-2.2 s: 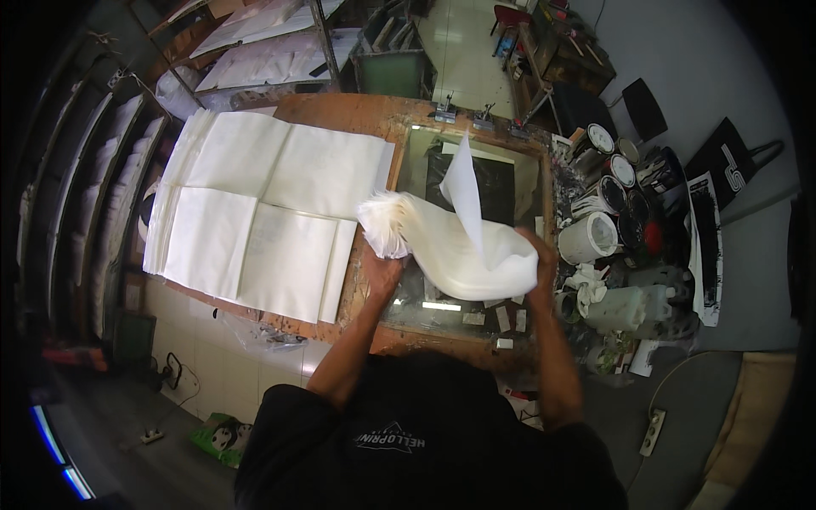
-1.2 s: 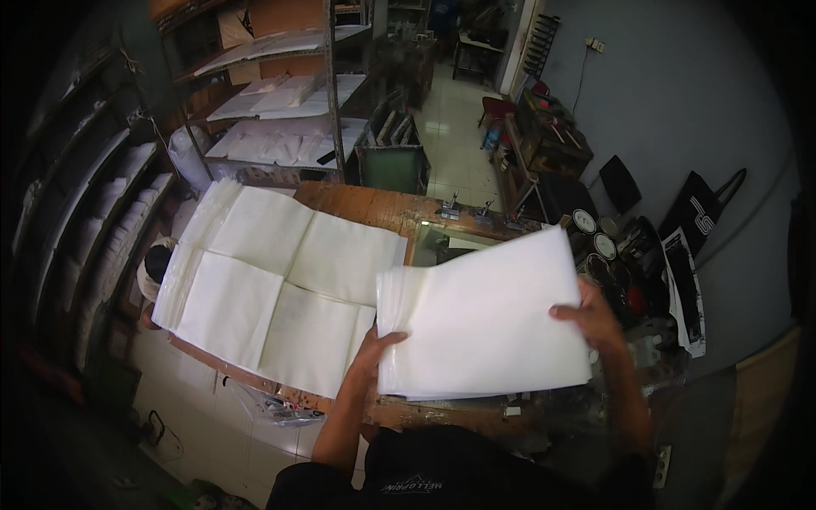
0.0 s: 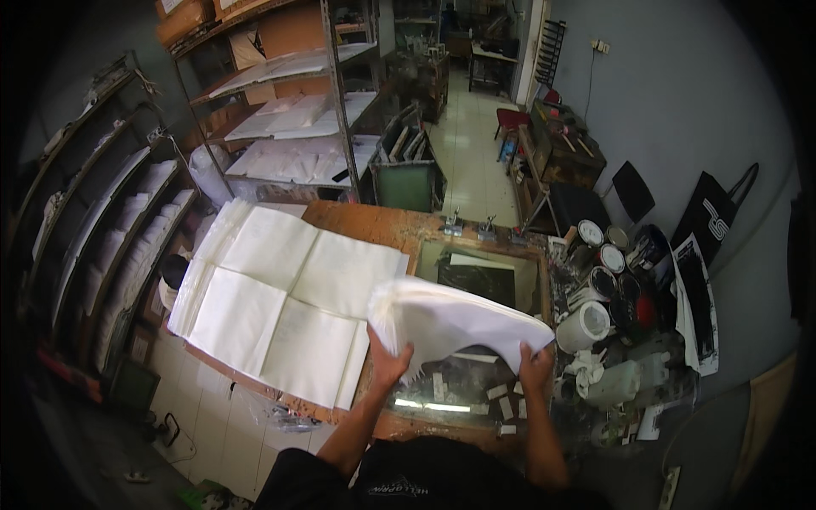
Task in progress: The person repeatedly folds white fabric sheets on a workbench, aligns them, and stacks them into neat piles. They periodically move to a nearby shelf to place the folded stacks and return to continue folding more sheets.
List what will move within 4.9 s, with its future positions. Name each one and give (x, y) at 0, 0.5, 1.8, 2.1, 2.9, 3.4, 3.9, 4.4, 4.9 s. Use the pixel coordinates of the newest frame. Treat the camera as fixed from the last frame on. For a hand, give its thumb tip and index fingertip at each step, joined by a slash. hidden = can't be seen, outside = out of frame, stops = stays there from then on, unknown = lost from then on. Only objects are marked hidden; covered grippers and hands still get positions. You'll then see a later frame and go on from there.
stack of white sheets: (459, 321) (461, 338) (464, 319) (497, 311) (450, 356) (463, 340) (452, 323) (484, 341) (489, 336)
left hand: (413, 343)/(378, 314) (404, 348)/(384, 328) (452, 346)/(467, 337) (433, 333)/(459, 329) (405, 358)/(378, 324) (426, 356)/(375, 319) (412, 321)/(400, 309) (414, 336)/(448, 329) (395, 311)/(422, 308)
right hand: (519, 344)/(524, 339) (521, 337)/(523, 333) (468, 288)/(460, 282) (508, 272)/(494, 259) (497, 350)/(506, 349) (515, 344)/(525, 328) (510, 338)/(509, 326) (485, 290)/(482, 279) (533, 307)/(530, 299)

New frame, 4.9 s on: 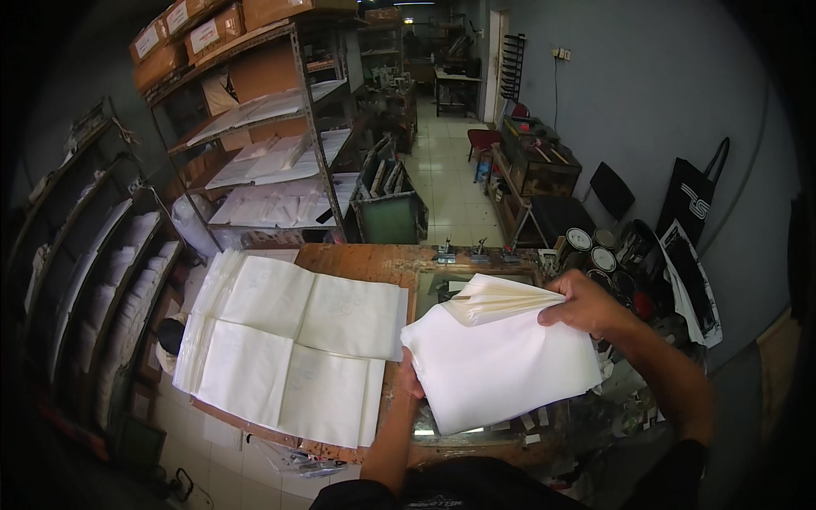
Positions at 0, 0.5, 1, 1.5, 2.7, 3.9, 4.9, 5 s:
stack of white sheets: (500, 354) (468, 377) (465, 377) (473, 336) (485, 347) (465, 374) (472, 354) (471, 371)
left hand: (402, 345)/(427, 338) (400, 373)/(400, 372) (413, 376)/(382, 352) (420, 357)/(378, 327) (436, 376)/(385, 343) (417, 361)/(386, 333) (414, 344)/(387, 333) (416, 344)/(390, 338)
right hand: (540, 320)/(535, 313) (517, 357)/(518, 350) (526, 363)/(528, 354) (530, 352)/(534, 347) (545, 355)/(547, 345) (520, 354)/(524, 348) (523, 361)/(529, 356) (521, 365)/(526, 360)

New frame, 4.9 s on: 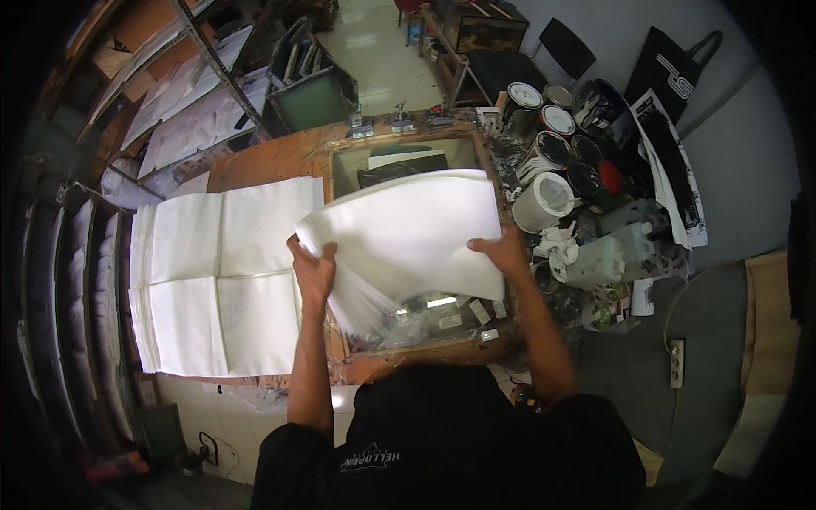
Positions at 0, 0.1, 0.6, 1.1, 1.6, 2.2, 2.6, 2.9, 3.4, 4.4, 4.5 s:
stack of white sheets: (405, 242) (408, 260) (404, 247) (408, 225) (405, 262) (403, 240) (405, 227) (414, 244) (411, 274) stops
left hand: (334, 243)/(306, 236) (339, 242)/(313, 239) (345, 268)/(299, 240) (352, 260)/(277, 249) (332, 240)/(304, 246) (344, 256)/(289, 237) (338, 248)/(289, 234) (347, 262)/(299, 247) (355, 253)/(308, 243) (470, 272)/(460, 244) (467, 266)/(457, 239)
right hand: (469, 244)/(476, 235) (468, 248)/(474, 240) (480, 235)/(481, 226) (484, 231)/(491, 225) (471, 241)/(477, 236) (486, 238)/(483, 229) (475, 229)/(483, 226) (475, 245)/(483, 242) (467, 264)/(472, 253) stops

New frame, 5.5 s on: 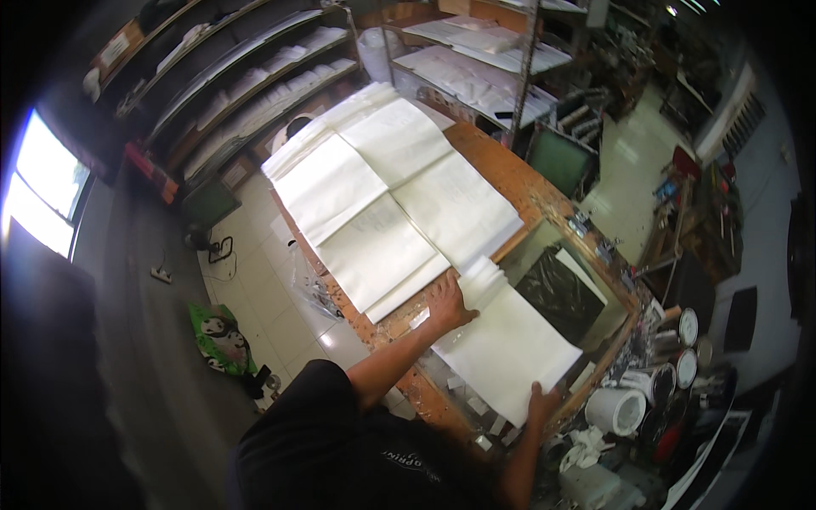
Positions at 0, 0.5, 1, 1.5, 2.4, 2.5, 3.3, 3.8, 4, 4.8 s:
stack of white sheets: (504, 342) (510, 344) (460, 314) (233, 204) (228, 148) (229, 148) (253, 124) hidden hidden hidden
left hand: (476, 315)/(459, 273) (478, 321)/(462, 282) (441, 324)/(465, 314) (256, 247)/(284, 245) (223, 167)/(221, 176) (224, 165)/(221, 173) (239, 134)/(228, 138) (232, 134)/(228, 138) (232, 133)/(228, 136) (242, 136)/(240, 134)
right hand: (536, 384)/(547, 383) (539, 387)/(551, 380) (435, 282)/(470, 243) (175, 172)/(190, 152) (227, 127)/(231, 119) (230, 126)/(234, 118) (264, 111)/(268, 107) (266, 110)/(269, 109) (267, 111)/(270, 109) (258, 113)/(262, 107)

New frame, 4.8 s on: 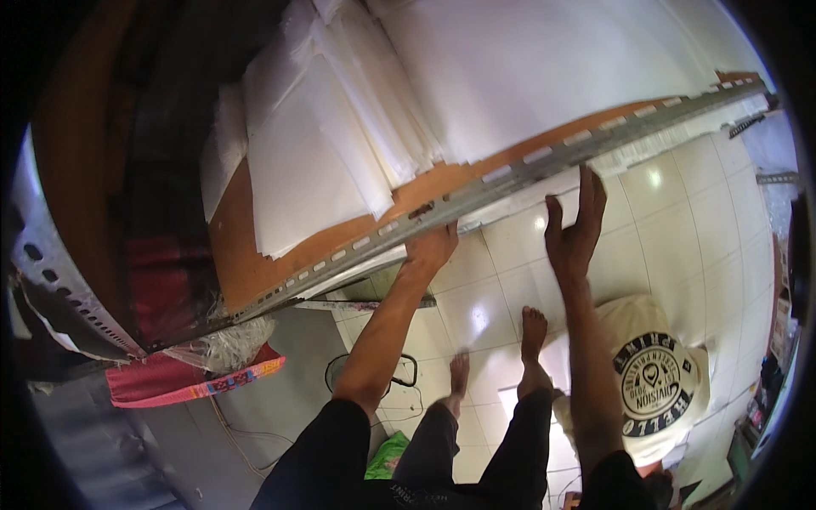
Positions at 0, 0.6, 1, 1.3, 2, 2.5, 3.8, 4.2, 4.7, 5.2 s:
stack of white sheets: (224, 150) (224, 150) (230, 136) (239, 145) (240, 230) (252, 312) outside outside outside hidden
left hand: (456, 229)/(443, 206) (233, 221)/(217, 212) (233, 180)/(225, 166) (233, 177)/(225, 165) (234, 181)/(231, 173) (272, 296)/(264, 274) outside outside outside unknown
right hand: (555, 197)/(578, 171) (513, 390)/(529, 371) (512, 396)/(537, 386) (510, 397)/(531, 385) (474, 411)/(497, 401) (275, 393)/(299, 342) outside outside outside outside

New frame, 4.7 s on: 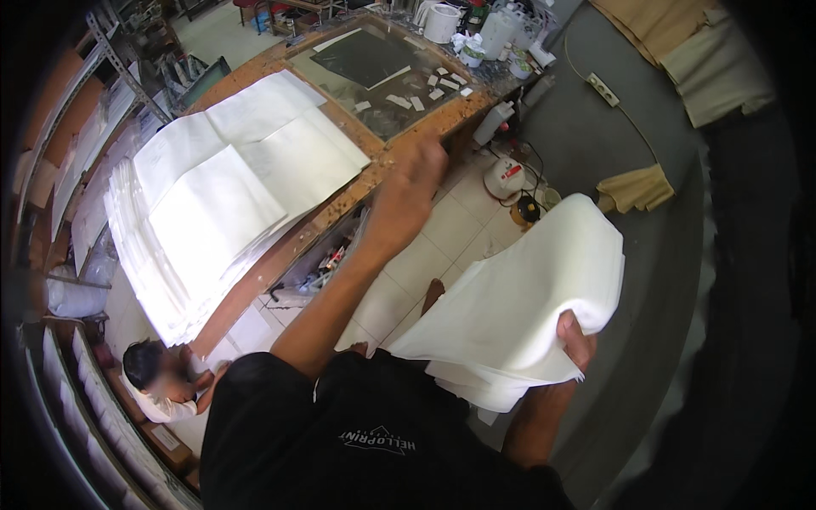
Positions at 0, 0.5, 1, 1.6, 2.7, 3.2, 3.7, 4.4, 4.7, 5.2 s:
stack of white sheets: (523, 306) (547, 152) (517, 99) (437, 29) (387, 98) (374, 65) (382, 72) (375, 64) (377, 57) (381, 64)
left hand: (436, 210)/(437, 192) (431, 55)/(412, 50) (449, 13)/(437, 10) (372, 87)/(392, 72) (356, 119)/(324, 127) (368, 95)/(315, 104) (359, 88)/(334, 97) (363, 95)/(316, 99) (362, 72)/(313, 67) (361, 76)/(320, 73)
right hand: (566, 315)/(561, 282) (572, 154)/(561, 136) (558, 86)/(543, 86) outside (408, 73)/(410, 71) (413, 43)/(410, 43) (417, 52)/(417, 47) (425, 52)/(421, 49) (411, 52)/(413, 50) (425, 61)/(424, 54)

